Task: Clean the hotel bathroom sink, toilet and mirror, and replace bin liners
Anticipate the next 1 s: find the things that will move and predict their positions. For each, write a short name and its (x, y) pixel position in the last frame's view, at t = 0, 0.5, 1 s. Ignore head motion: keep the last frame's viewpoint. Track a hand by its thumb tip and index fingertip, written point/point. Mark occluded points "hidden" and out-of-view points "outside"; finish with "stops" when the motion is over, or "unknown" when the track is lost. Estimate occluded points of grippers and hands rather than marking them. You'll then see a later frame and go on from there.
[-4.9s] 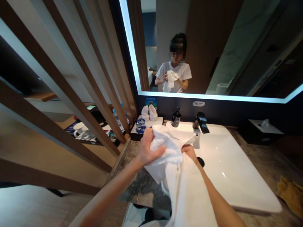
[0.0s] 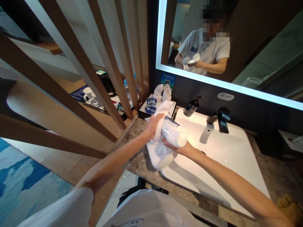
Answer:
white towel: (160, 146) (165, 145) (162, 125)
clear drinking glass: (169, 129) (170, 129) (169, 112)
left hand: (165, 117)/(165, 119) (164, 124)/(160, 121) (169, 108)/(164, 106)

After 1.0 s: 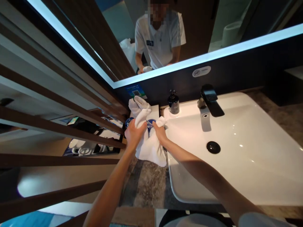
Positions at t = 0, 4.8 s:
white towel: (149, 144) (172, 148)
left hand: (145, 123)/(141, 124) (142, 100)/(138, 120)
right hand: (153, 122)/(152, 126) (161, 154)/(156, 135)

